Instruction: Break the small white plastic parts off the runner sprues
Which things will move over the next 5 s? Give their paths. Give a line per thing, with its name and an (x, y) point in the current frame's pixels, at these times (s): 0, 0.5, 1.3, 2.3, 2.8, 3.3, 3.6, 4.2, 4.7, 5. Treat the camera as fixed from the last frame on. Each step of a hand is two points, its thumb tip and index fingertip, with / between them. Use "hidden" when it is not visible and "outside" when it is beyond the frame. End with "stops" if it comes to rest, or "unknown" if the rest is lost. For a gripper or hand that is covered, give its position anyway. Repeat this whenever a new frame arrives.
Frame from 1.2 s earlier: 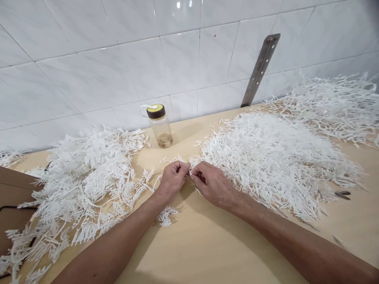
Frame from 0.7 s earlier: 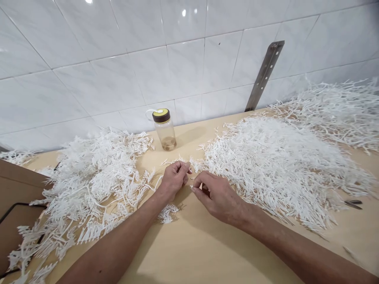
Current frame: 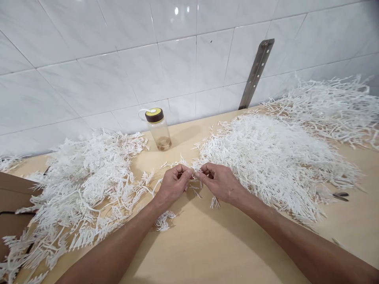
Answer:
white plastic sprue with small parts: (189, 168) (191, 167) (186, 166) (175, 163) (185, 167) (185, 166) (186, 165) (186, 167) (184, 165) (184, 165)
left hand: (194, 169)/(191, 178) (194, 166)/(191, 178) (192, 170)/(189, 175) (186, 166)/(179, 173) (190, 167)/(183, 178) (194, 170)/(184, 180) (193, 168)/(185, 179) (192, 172)/(190, 178) (191, 167)/(185, 178) (189, 165)/(182, 175)
right hand: (196, 174)/(201, 179) (199, 168)/(201, 173) (196, 172)/(195, 173) (190, 184)/(186, 190) (198, 173)/(196, 170) (196, 177)/(196, 180) (197, 170)/(200, 172) (193, 176)/(197, 181) (193, 175)/(196, 182) (193, 181)/(195, 189)

